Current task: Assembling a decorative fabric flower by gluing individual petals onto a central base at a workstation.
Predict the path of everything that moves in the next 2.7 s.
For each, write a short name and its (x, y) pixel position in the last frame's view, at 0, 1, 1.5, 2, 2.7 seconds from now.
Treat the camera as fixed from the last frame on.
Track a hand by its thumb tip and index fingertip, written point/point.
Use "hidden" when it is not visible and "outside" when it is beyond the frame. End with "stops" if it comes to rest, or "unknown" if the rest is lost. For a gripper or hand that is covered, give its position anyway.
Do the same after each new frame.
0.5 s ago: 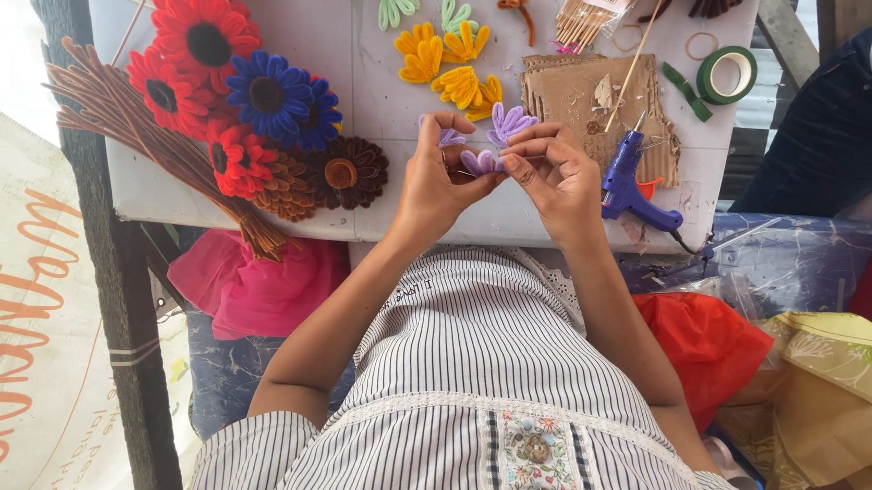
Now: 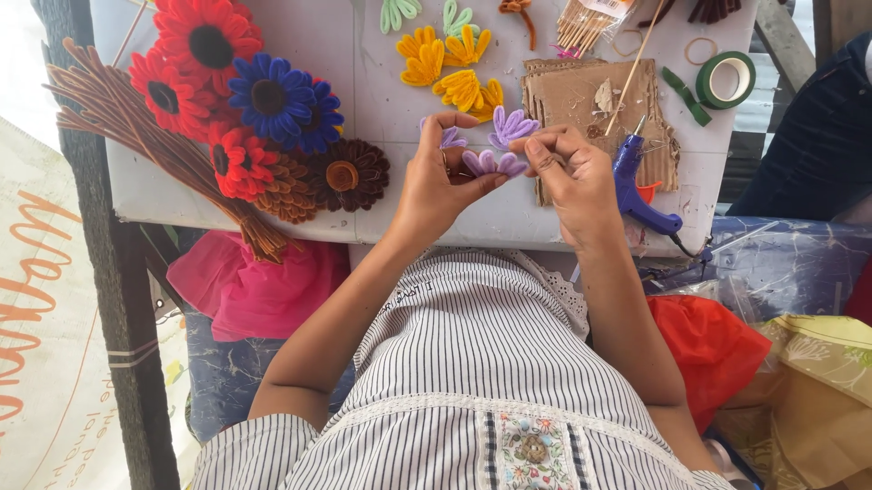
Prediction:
left hand: (499, 180)/(468, 127) (488, 168)/(456, 137) (511, 182)/(487, 136) (510, 181)/(483, 131) (501, 169)/(468, 119)
right hand: (525, 140)/(515, 146) (505, 169)/(510, 163) (521, 169)/(517, 162) (522, 167)/(522, 162) (544, 129)/(518, 135)

